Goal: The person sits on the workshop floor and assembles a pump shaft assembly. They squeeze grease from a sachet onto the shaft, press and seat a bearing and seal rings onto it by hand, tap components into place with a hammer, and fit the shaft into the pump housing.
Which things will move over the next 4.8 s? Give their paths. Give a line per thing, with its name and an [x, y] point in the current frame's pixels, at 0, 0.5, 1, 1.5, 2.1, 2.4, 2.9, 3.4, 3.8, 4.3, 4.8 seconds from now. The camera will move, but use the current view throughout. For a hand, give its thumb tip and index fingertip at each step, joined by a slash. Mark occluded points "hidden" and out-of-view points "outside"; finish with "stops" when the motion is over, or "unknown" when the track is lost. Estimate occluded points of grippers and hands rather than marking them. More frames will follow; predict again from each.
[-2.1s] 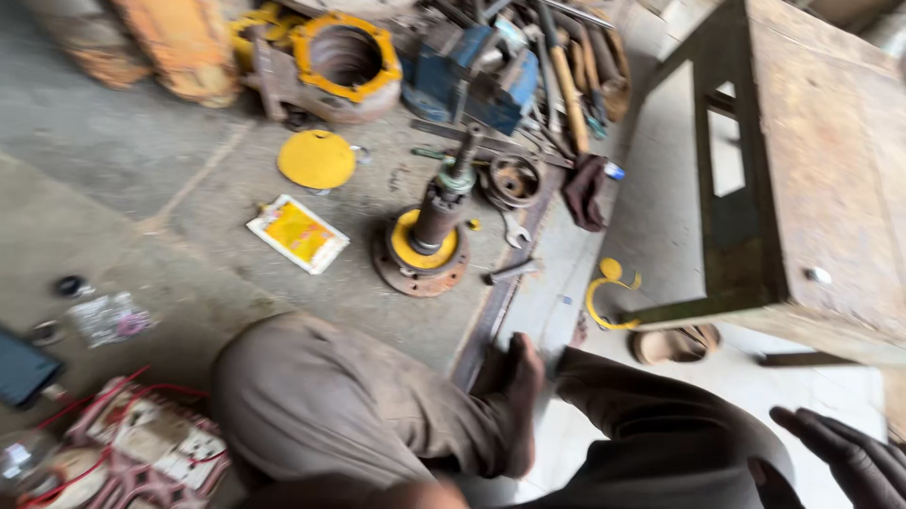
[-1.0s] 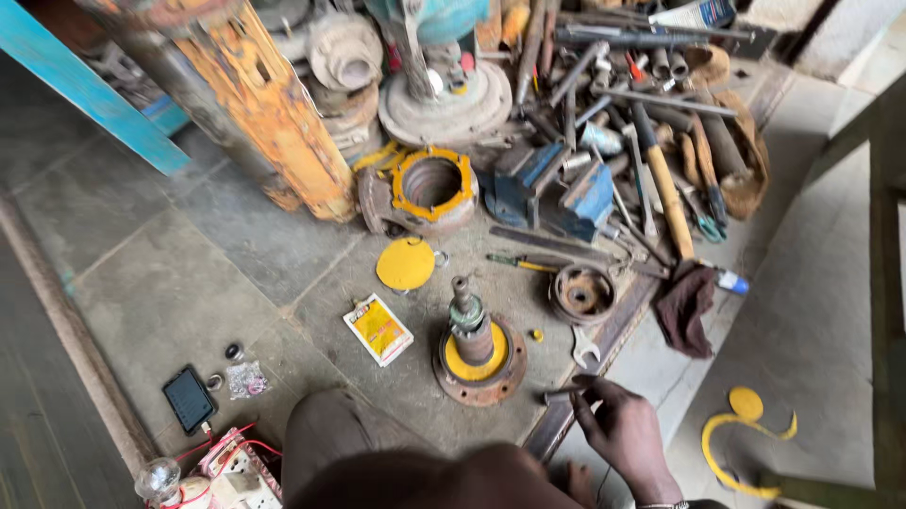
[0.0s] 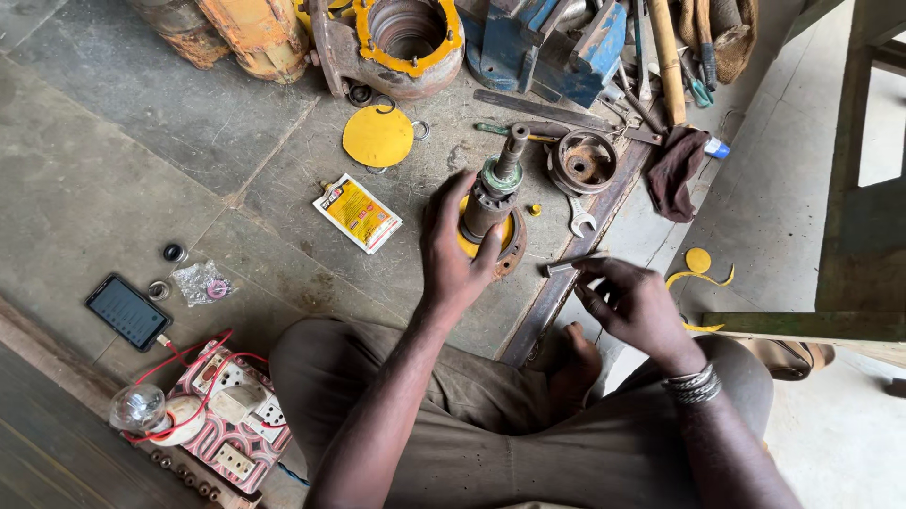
yellow and white grease sachet: [357, 213] [357, 213] [360, 218] [443, 284] [499, 283] [504, 288] [504, 286] [505, 280] [502, 295] [500, 298] [393, 266]
left hand: [491, 221]/[466, 167] [478, 215]/[456, 154] [358, 210]/[291, 205] [436, 250]/[432, 243] [503, 269]/[499, 264] [497, 258]/[491, 252] [504, 252]/[498, 255] [495, 248]/[496, 243] [492, 250]/[496, 245] [480, 250]/[484, 253] [419, 233]/[391, 204]
right hand: [580, 290]/[577, 267] [555, 219]/[537, 178] [549, 227]/[542, 197] [533, 271]/[524, 237] [517, 251]/[517, 245] [508, 263]/[504, 256] [509, 260]/[507, 249] [510, 255]/[512, 230] [506, 260]/[508, 229] [503, 259]/[506, 223] [531, 233]/[536, 150]

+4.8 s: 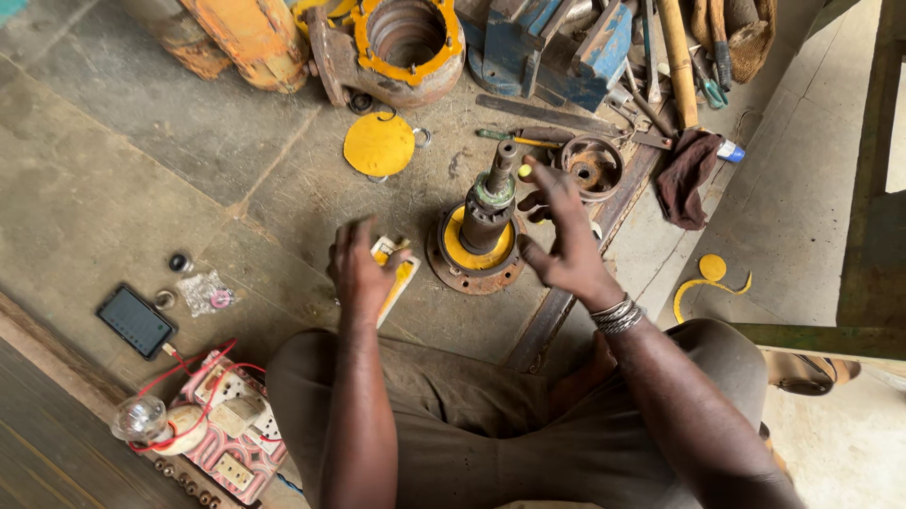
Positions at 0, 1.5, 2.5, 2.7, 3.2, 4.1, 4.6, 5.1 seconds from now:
yellow and white grease sachet: [392, 279] [370, 276] stops
pump rotor shaft with bearing: [488, 206] [500, 201] [505, 197] [502, 196] [504, 197] [498, 200] [491, 207] [445, 219]
left hand: [421, 244]/[392, 214] [524, 219]/[464, 134] [529, 211]/[479, 134] [528, 218]/[486, 137] [522, 226]/[497, 141] [513, 219]/[478, 146] [505, 224]/[498, 176] [475, 241]/[452, 193]
right hand: [532, 247]/[536, 163] [559, 241]/[532, 180] [575, 238]/[538, 180] [556, 255]/[528, 185] [574, 247]/[541, 181] [551, 262]/[520, 189] [544, 244]/[510, 184] [483, 246]/[466, 193]

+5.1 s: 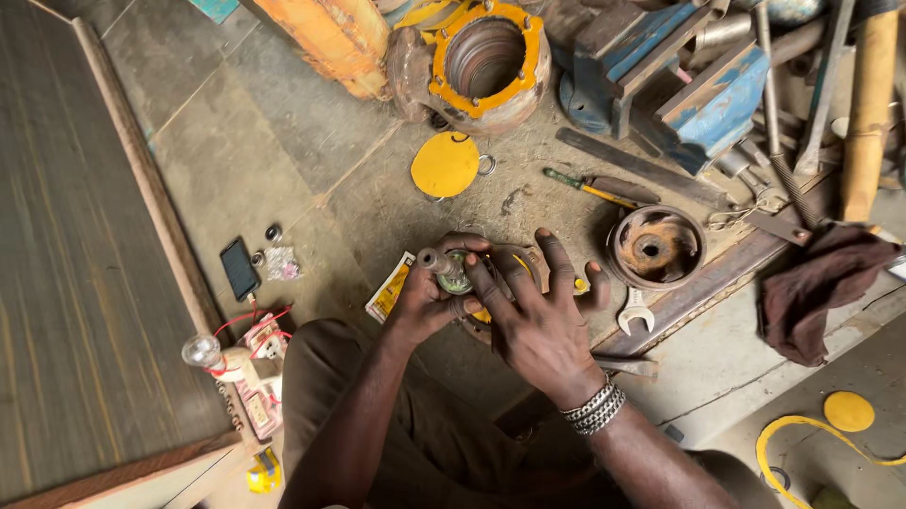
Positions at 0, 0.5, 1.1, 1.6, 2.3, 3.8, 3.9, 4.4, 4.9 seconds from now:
pump rotor shaft with bearing: [456, 274] [478, 274] [505, 270] [512, 268] [516, 263] [520, 269] [517, 268] [525, 268] [525, 266]
left hand: [481, 305]/[478, 247] [473, 300]/[501, 233] [522, 295]/[499, 216] [535, 294]/[515, 213] [540, 289]/[506, 196] [545, 294]/[513, 205] [540, 301]/[528, 214] [548, 295]/[504, 209] [527, 290]/[530, 211]
right hand: [486, 314]/[472, 260] [541, 326]/[502, 252] [565, 330]/[529, 255] [610, 306]/[541, 249] [594, 334]/[531, 263] [604, 323]/[549, 260] [581, 335]/[531, 261] [609, 285]/[566, 243] [638, 305]/[571, 250]

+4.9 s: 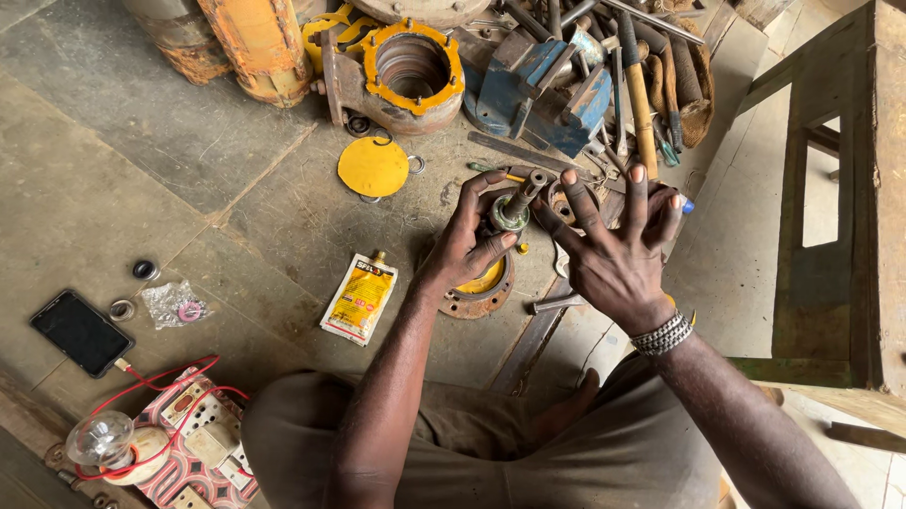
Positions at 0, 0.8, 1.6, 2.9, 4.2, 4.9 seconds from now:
left hand: [511, 240]/[500, 177] [514, 234]/[471, 183] [504, 230]/[474, 186] [517, 258]/[496, 199] [500, 272]/[487, 213] [507, 269]/[482, 211]
right hand: [588, 231]/[539, 201] [523, 291]/[521, 214] [529, 287]/[521, 215] [559, 264]/[530, 195] [550, 289]/[543, 205] [535, 301]/[525, 212]

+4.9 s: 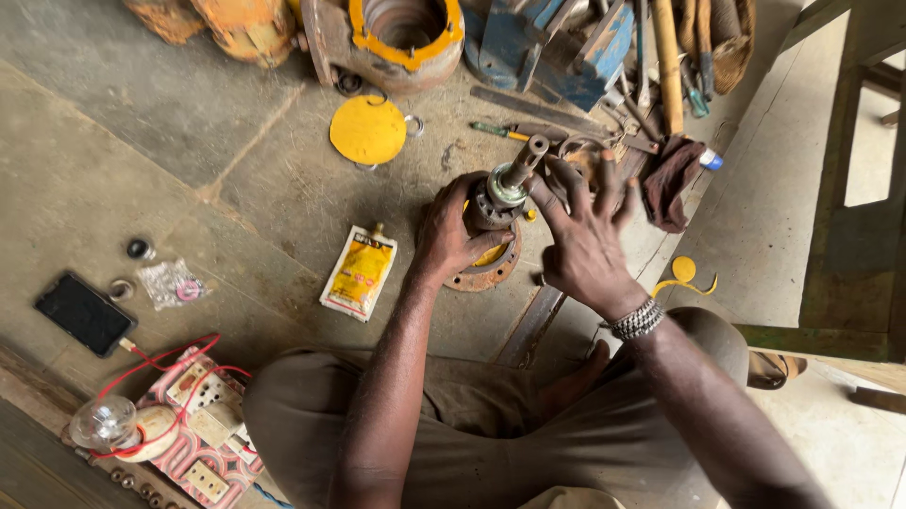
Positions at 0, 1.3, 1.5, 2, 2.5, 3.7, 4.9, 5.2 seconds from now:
left hand: [511, 237]/[483, 174] [516, 221]/[484, 171] [510, 216]/[465, 164] [512, 232]/[480, 170] [519, 220]/[465, 170] [515, 231]/[473, 161] [515, 232]/[479, 160] [512, 230]/[478, 167]
right hand: [540, 271]/[528, 175] [522, 253]/[527, 166] [534, 252]/[527, 164] [543, 241]/[531, 167] [558, 249]/[533, 172] [560, 239]/[549, 163] [536, 234]/[520, 156] [537, 235]/[521, 154]

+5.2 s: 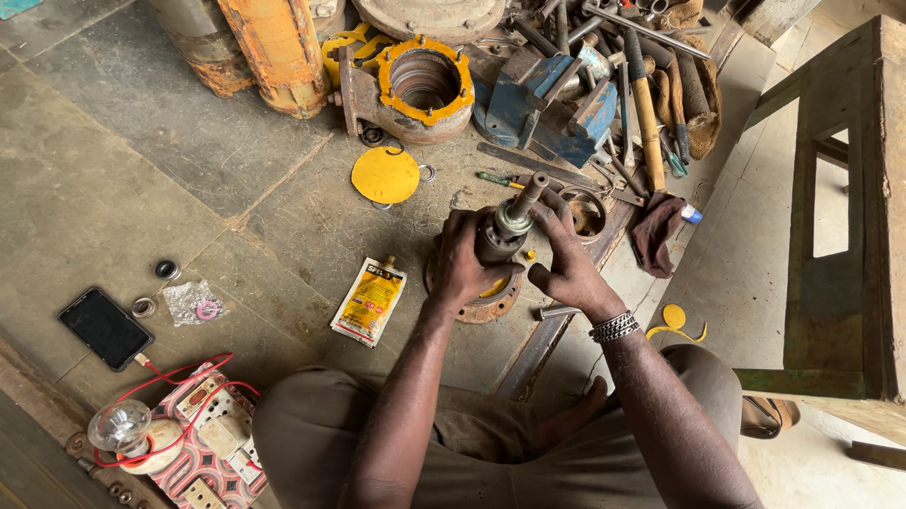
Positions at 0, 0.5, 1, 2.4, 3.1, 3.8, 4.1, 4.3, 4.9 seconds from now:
left hand: [513, 270]/[483, 212] [509, 266]/[492, 210] [513, 276]/[480, 212] [508, 266]/[492, 205] [503, 279]/[485, 215] [490, 305]/[461, 221] [490, 305]/[462, 220] [490, 305]/[461, 221] [494, 276]/[475, 234]
right hand: [537, 273]/[523, 199] [535, 275]/[524, 200] [536, 277]/[525, 202] [537, 278]/[529, 200] [563, 215]/[584, 153] [531, 194]/[551, 135] [530, 193]/[551, 135] [528, 191]/[553, 134] [549, 168]/[569, 122]

